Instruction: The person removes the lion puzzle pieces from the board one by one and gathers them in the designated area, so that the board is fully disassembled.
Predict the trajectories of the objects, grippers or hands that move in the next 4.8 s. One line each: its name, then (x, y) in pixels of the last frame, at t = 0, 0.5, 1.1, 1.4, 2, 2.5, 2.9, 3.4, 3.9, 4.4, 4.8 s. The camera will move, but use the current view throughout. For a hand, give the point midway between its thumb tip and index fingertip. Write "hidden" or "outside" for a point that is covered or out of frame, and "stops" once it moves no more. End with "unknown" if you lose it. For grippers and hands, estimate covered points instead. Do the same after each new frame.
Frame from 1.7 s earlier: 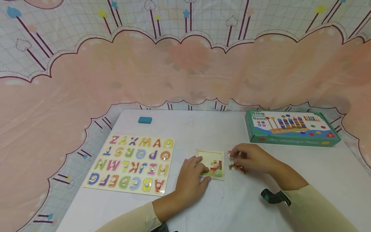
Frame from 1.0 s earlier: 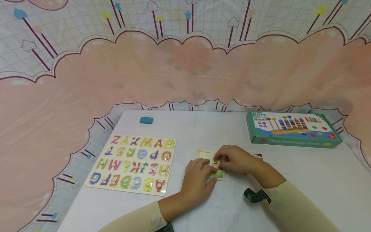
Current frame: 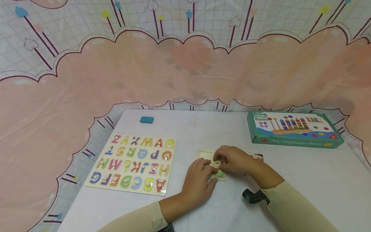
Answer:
yellow and brown lion puzzle edge piece: (216, 164) (216, 164) (228, 164) (238, 166) (253, 168) (257, 171) (256, 171) (257, 171) stops
left hand: (213, 175) (213, 175) (214, 175) (213, 175) (213, 176) (214, 175) (212, 174) (210, 175) (199, 170) (196, 168) (195, 168)
right hand: (213, 164) (213, 163) (224, 162) (234, 164) (248, 167) (251, 169) (251, 168) (241, 163) (217, 163) (200, 166) (200, 168)

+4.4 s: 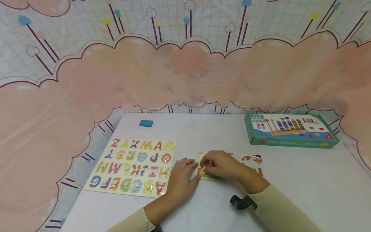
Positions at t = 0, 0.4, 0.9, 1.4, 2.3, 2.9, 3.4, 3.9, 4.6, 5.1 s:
orange and green lion puzzle corner piece: (201, 171) (202, 172) (203, 172) (204, 171) (204, 172) (217, 172) (231, 176) (233, 178) (233, 183) (233, 183)
right hand: (200, 168) (199, 169) (200, 169) (199, 170) (200, 168) (213, 168) (226, 172) (227, 175) (224, 173) (207, 169)

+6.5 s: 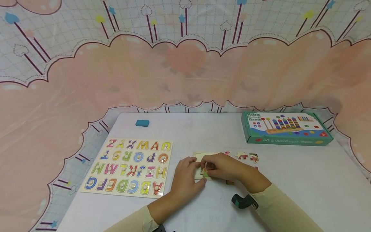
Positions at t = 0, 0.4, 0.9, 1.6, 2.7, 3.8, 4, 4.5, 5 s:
orange and green lion puzzle edge piece: (206, 172) (205, 171) (212, 172) (224, 175) (239, 180) (242, 182) stops
right hand: (200, 171) (200, 169) (207, 171) (219, 174) (234, 178) (228, 172) (222, 170) (210, 172) (210, 173)

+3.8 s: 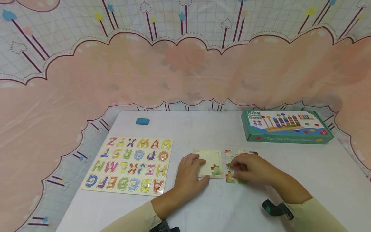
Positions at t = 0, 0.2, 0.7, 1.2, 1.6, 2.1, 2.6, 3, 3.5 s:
green lion puzzle corner piece with tail: (216, 170) (216, 170) (216, 170) (216, 170) (216, 169) (219, 169) (231, 171) (244, 174) (254, 179)
right hand: (228, 170) (222, 168) (210, 170) (210, 171) (210, 169) (213, 168) (225, 169) (238, 172) (247, 177)

